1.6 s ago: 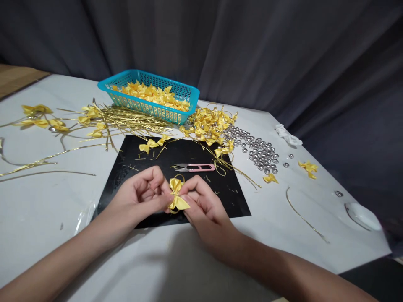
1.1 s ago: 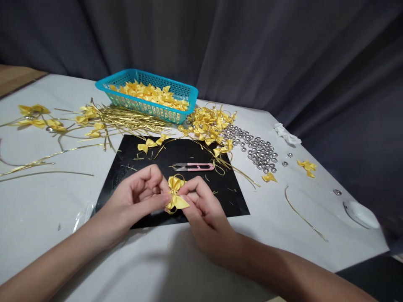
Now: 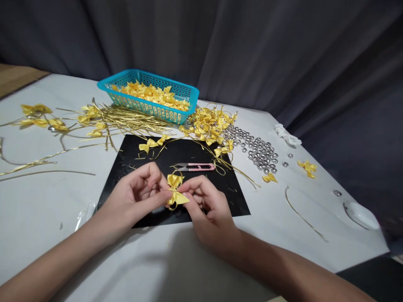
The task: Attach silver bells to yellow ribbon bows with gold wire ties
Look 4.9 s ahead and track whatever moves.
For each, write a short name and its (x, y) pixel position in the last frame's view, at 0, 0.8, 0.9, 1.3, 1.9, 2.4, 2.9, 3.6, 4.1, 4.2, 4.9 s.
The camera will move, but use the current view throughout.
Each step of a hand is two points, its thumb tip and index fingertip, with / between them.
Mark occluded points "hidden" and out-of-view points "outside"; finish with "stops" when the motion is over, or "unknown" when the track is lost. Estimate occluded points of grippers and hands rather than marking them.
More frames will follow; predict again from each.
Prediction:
yellow ribbon bow: (176, 191) (175, 194) (176, 194) (166, 181) (166, 182) (162, 187) (160, 177) (152, 172) (157, 176) (161, 177) (164, 178)
gold wire tie: (178, 174) (179, 176) (178, 175) (174, 182) (167, 165) (170, 185) (166, 163) (170, 179) (169, 179) (172, 176) (172, 175)
left hand: (172, 187)/(147, 190) (175, 194)/(153, 194) (176, 196)/(152, 194) (167, 180)/(142, 180) (165, 183)/(141, 180) (164, 190)/(146, 183) (159, 181)/(139, 176) (154, 177)/(136, 174) (158, 181)/(141, 179) (160, 183)/(143, 180) (165, 186)/(144, 181)
right hand: (182, 193)/(179, 195) (183, 195)/(180, 198) (183, 194)/(180, 197) (180, 192)/(178, 188) (193, 179)/(185, 172) (166, 191)/(158, 189) (168, 193)/(169, 175) (182, 169)/(183, 171) (178, 178)/(176, 171) (178, 175)/(177, 174) (177, 183)/(174, 187)

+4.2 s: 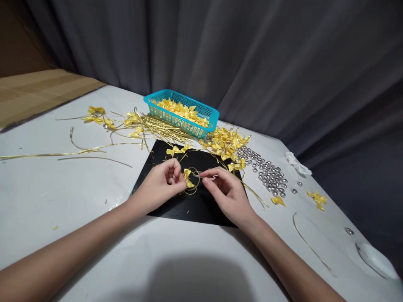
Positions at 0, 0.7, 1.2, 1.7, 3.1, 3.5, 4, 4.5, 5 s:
yellow ribbon bow: (188, 178) (192, 179) (195, 182) (195, 184) (180, 163) (188, 171) (184, 169) (190, 174) (188, 173)
gold wire tie: (198, 179) (198, 178) (201, 181) (202, 182) (222, 173) (202, 179) (204, 178) (195, 184) (199, 178)
left hand: (186, 183)/(175, 177) (191, 185)/(177, 177) (195, 187)/(179, 180) (195, 189)/(180, 181) (178, 169)/(165, 165) (186, 175)/(173, 171) (184, 175)/(175, 173) (187, 180)/(180, 180) (187, 180)/(177, 178)
right hand: (203, 178)/(200, 178) (201, 185)/(197, 188) (202, 188)/(198, 193) (202, 188)/(197, 192) (279, 148)/(279, 149) (212, 168)/(211, 173) (226, 166)/(227, 166) (199, 191)/(194, 194) (205, 181)/(205, 176)

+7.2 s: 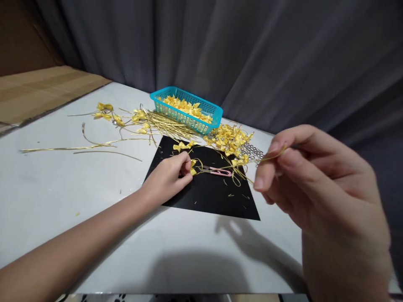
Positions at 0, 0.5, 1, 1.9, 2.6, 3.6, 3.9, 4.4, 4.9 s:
yellow ribbon bow: (193, 167) (194, 169) (201, 178) (196, 171) (190, 166) (199, 173) stops
gold wire tie: (232, 169) (206, 191) (204, 182) (209, 176) (220, 172) (206, 178) (205, 180) (206, 176) (205, 181)
left hand: (187, 174)/(187, 173) (189, 174)/(187, 173) (194, 184)/(194, 184) (195, 175)/(190, 171) (187, 172)/(184, 168) (193, 179)/(192, 177) (190, 177)/(190, 176) stops
right hand: (278, 147)/(273, 153) (213, 182)/(215, 188) (207, 178)/(204, 180) (213, 175)/(214, 178) (253, 179)/(251, 180) (206, 187)/(199, 184) (212, 183)/(211, 185) (215, 178)/(212, 177) (213, 181)/(212, 185)

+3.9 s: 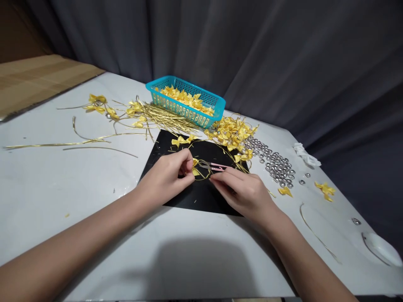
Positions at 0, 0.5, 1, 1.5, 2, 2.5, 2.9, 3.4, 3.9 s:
yellow ribbon bow: (196, 168) (198, 169) (197, 168) (201, 170) (196, 168) (203, 172) (198, 173) (202, 175) (198, 170)
left hand: (189, 174)/(189, 173) (189, 176)/(189, 175) (189, 174)/(189, 174) (192, 179)/(193, 181) (190, 175)/(190, 176) (196, 181)/(194, 184) (191, 178)/(190, 178) (194, 181)/(193, 184) (191, 177)/(189, 178)
right hand: (213, 181)/(212, 182) (216, 176)/(214, 174) (214, 179)/(213, 183) (205, 176)/(199, 178) (218, 175)/(213, 183) (194, 181)/(195, 187) (206, 172)/(206, 176) (209, 176)/(199, 174) (210, 175)/(207, 176)

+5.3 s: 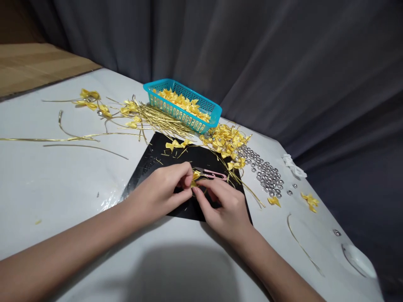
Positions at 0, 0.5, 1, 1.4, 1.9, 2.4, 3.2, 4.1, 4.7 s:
yellow ribbon bow: (195, 178) (193, 177) (193, 177) (191, 176) (191, 173) (188, 171) (188, 173) (194, 187) (194, 187)
gold wire tie: (201, 178) (200, 184) (200, 180) (201, 185) (204, 184) (205, 190) (212, 178) (203, 182) (203, 181)
left hand: (189, 185)/(185, 189) (185, 184)/(183, 187) (185, 183)/(183, 185) (182, 183)/(181, 185) (181, 178)/(178, 180) (179, 175)/(176, 178) (177, 176)/(175, 178) (186, 190)/(185, 188) (185, 191)/(186, 189)
right hand: (198, 189)/(195, 187) (206, 178)/(204, 182) (195, 190)/(191, 190) (209, 182)/(210, 192) (228, 201)/(214, 195) (241, 230)/(230, 219) (246, 171)/(244, 172) (210, 188)/(203, 186) (200, 188)/(196, 187)

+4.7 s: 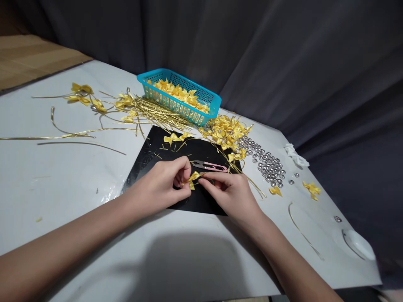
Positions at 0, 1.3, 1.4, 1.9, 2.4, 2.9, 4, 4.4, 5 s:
yellow ribbon bow: (193, 180) (190, 174) (192, 174) (190, 171) (191, 172) (192, 173) (193, 192) (191, 198) (187, 202)
gold wire tie: (203, 174) (217, 175) (217, 175) (205, 184) (204, 183) (206, 179) (203, 183) stops
left hand: (185, 185)/(186, 182) (180, 179)/(179, 177) (181, 179)/(180, 177) (181, 176)/(179, 176) (183, 178)/(180, 178) (182, 179)/(181, 180) (198, 185)/(202, 178) (196, 185)/(196, 189) (196, 186)/(196, 189)
right hand: (200, 180)/(196, 180) (245, 171)/(242, 176) (248, 172)/(246, 176) (207, 176)/(207, 182) (201, 179)/(206, 185) (208, 170)/(212, 175) (205, 171)/(204, 178) (205, 171)/(205, 178) (201, 182)/(206, 187)

